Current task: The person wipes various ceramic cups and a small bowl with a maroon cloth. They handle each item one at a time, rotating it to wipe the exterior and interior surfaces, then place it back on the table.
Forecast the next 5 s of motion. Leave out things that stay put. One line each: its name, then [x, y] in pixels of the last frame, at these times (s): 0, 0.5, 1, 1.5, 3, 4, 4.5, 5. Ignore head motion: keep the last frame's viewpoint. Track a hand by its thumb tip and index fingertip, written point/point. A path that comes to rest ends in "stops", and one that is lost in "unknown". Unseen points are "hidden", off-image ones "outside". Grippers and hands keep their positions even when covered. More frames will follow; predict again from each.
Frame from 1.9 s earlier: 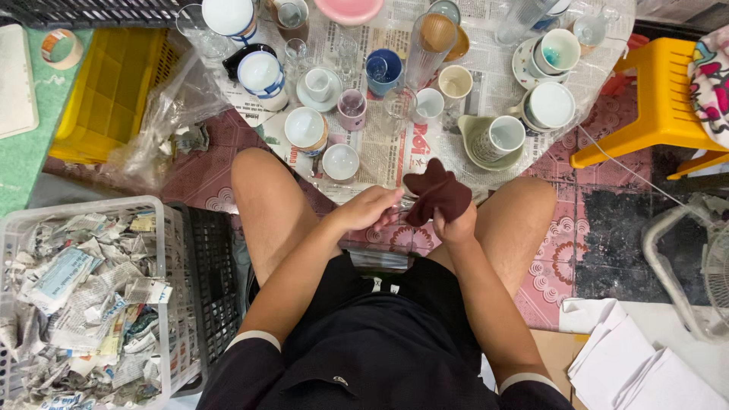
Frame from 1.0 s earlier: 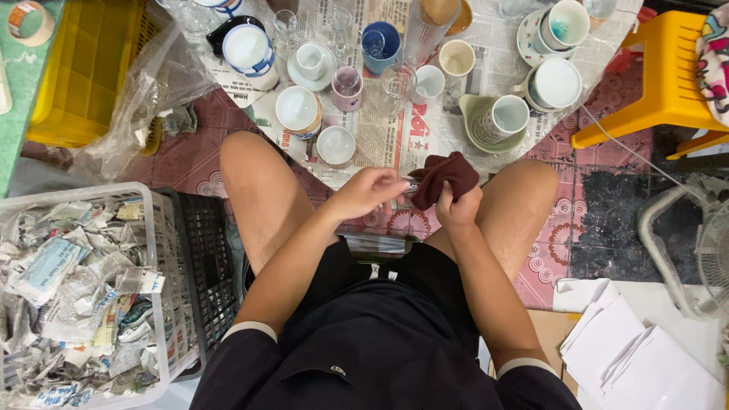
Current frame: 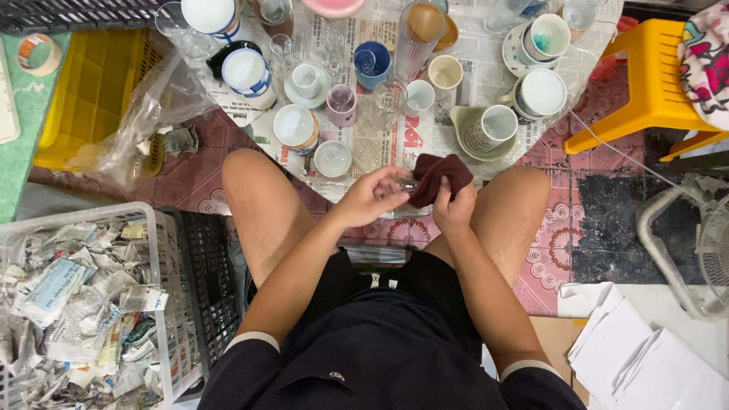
maroon cloth: [440, 178] [439, 183] [440, 184] [439, 183] [417, 189] [434, 187] [438, 182] [431, 186]
small clear glass: [400, 187] [400, 189] [401, 191] [401, 190] [388, 196] [399, 201] [403, 197] [399, 203]
left hand: [405, 199]/[409, 178] [399, 205]/[399, 171] [402, 206]/[406, 180] [408, 206]/[406, 182] [394, 183]/[389, 190] [391, 184]/[382, 214] [405, 208]/[402, 182] [395, 190]/[392, 208]
right hand: [444, 176]/[438, 169] [447, 176]/[439, 170] [443, 178]/[435, 172] [445, 179]/[438, 172] [408, 189]/[412, 180] [424, 187]/[426, 178] [445, 174]/[439, 170] [427, 186]/[426, 178]

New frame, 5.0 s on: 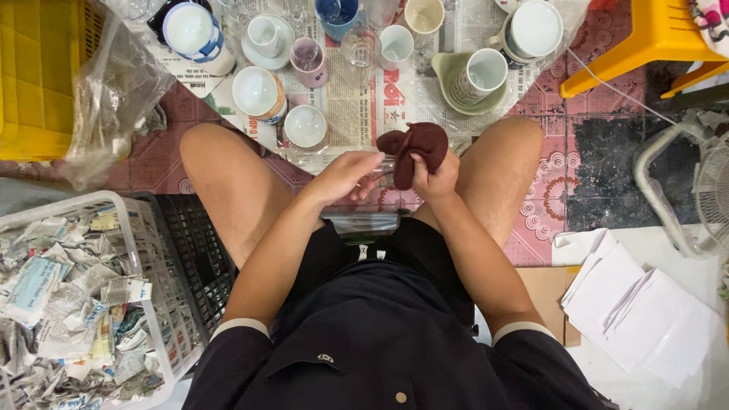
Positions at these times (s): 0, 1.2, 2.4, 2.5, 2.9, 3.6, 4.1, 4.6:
maroon cloth: [417, 149] [398, 171] [464, 128] [479, 140] [485, 145] [509, 137] [505, 124] [499, 123]
small clear glass: [384, 170] [374, 183] [413, 149] [429, 120] outside [505, 34] [510, 24] [489, 15]
cream ribbed ceramic cup: [424, 16] [424, 16] [424, 16] [424, 16] [424, 16] [424, 16] [424, 16] [441, 26]
left hand: [379, 156]/[378, 176] [385, 197]/[375, 171] [429, 152]/[424, 125] [441, 115]/[431, 98] [547, 0]/outside [509, 36]/[513, 14] [511, 28]/outside [444, 44]/[445, 41]
right hand: [412, 149]/[411, 140] [395, 190]/[395, 171] [487, 130]/[476, 108] [501, 130]/[487, 108] [508, 140]/[489, 118] [544, 131]/[505, 108] [535, 152]/[507, 106] [559, 131]/[491, 101]

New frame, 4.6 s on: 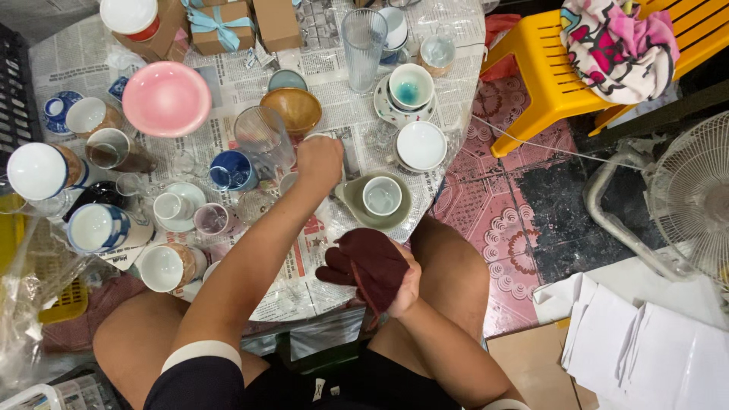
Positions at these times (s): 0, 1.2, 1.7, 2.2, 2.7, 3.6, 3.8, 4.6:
maroon cloth: [367, 266] [278, 295] [293, 275] [284, 311] [251, 312] [302, 295] [279, 314] [292, 311]
cream ribbed ceramic cup: [318, 148] [243, 326] [245, 295] [245, 290] [227, 306] [272, 283] [262, 292] [259, 306]
left hand: [331, 158]/[331, 154] [237, 289]/[257, 281] [222, 291]/[244, 271] [216, 280]/[255, 267] [224, 296]/[242, 271] [239, 302]/[257, 270] [241, 281]/[273, 290] [259, 336]/[241, 289]
right hand: [419, 272]/[362, 235] [284, 311]/[277, 277] [276, 309]/[291, 256] [273, 319]/[258, 284] [256, 328]/[247, 300] [302, 280]/[301, 282] [282, 321]/[272, 303] [296, 297]/[294, 305]

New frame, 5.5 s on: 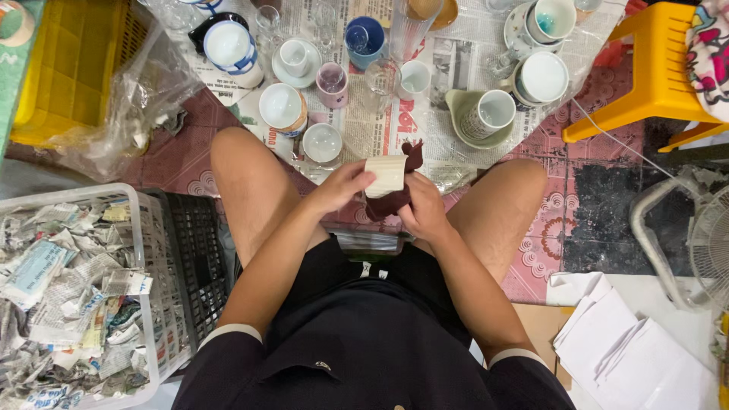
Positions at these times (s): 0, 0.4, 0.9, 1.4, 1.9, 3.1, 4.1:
maroon cloth: [393, 196] [401, 190] [388, 195] [408, 199] [375, 219] [383, 207] [391, 214]
cream ribbed ceramic cup: [385, 175] [392, 167] [385, 171] [396, 181] [372, 194] [378, 184] [381, 193]
left hand: [376, 173]/[385, 169] [380, 196]/[378, 142] [367, 170]/[380, 169] [377, 205]/[389, 159] [365, 178]/[365, 200] [365, 184]/[369, 185] [363, 184]/[377, 181]
right hand: [396, 197]/[391, 182] [410, 174]/[399, 185] [394, 192]/[390, 181] [426, 181]/[409, 182] [372, 235]/[365, 198] [381, 215]/[374, 188] [383, 232]/[388, 205]

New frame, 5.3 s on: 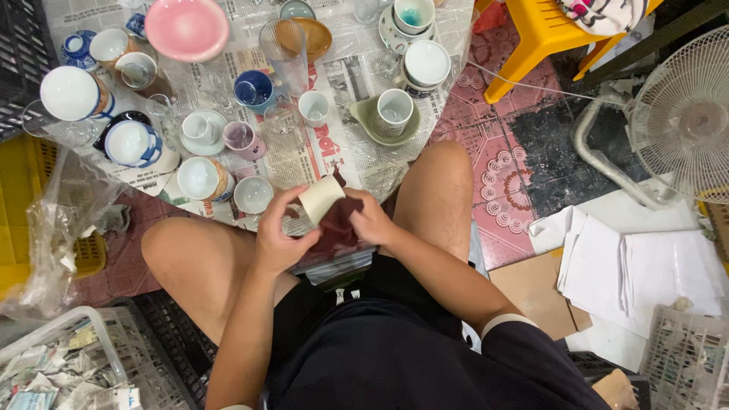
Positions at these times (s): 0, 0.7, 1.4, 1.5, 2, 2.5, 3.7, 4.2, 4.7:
maroon cloth: [336, 228] [325, 233] [333, 225] [329, 229] [333, 221] [349, 203] [353, 192] [368, 211] [338, 212]
cream ribbed ceramic cup: [321, 199] [310, 212] [324, 199] [320, 201] [320, 205] [322, 208] [331, 193] [349, 194] [316, 214]
left hand: [317, 229]/[302, 189] [291, 206]/[311, 204] [294, 206]/[303, 185] [279, 197]/[315, 197] [310, 217]/[312, 193] [327, 237]/[316, 187] [338, 230]/[322, 188] [330, 227]/[324, 191] [325, 216]/[312, 217]
right hand: [345, 209]/[333, 203] [339, 235]/[321, 214] [348, 220]/[329, 198] [346, 228]/[327, 202] [343, 222]/[327, 206] [336, 227]/[346, 178] [350, 207]/[361, 169] [377, 177]/[347, 168] [342, 217]/[331, 177]

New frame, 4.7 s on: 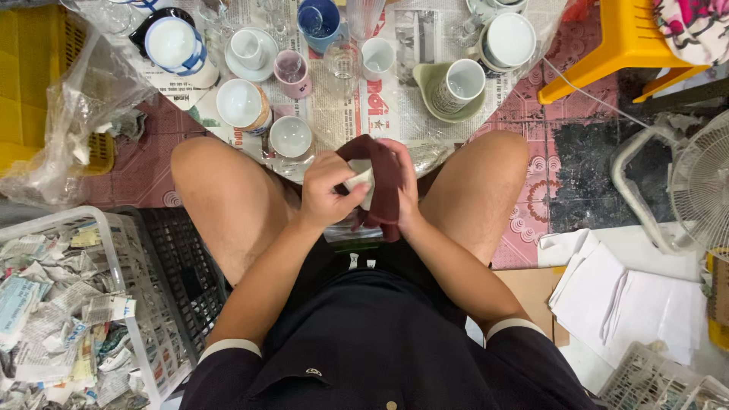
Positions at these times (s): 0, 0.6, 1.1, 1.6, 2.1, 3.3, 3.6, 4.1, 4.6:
maroon cloth: [382, 182] [356, 183] [382, 180] [378, 179] [363, 185] [377, 173] [385, 174] [395, 183] [369, 181]
left hand: [370, 183]/[354, 181] [343, 160]/[357, 167] [378, 189]/[367, 188] [365, 173]/[364, 185] [347, 164]/[359, 176] [345, 173]/[358, 164] [366, 191]/[361, 156] [369, 199]/[368, 155] [350, 170]/[361, 174]
right hand: [388, 189]/[381, 143] [346, 215]/[349, 189] [398, 169]/[386, 146] [380, 182]/[385, 150] [353, 207]/[366, 157] [369, 198]/[383, 155] [384, 179]/[383, 138] [401, 149]/[373, 150] [354, 211]/[379, 166]

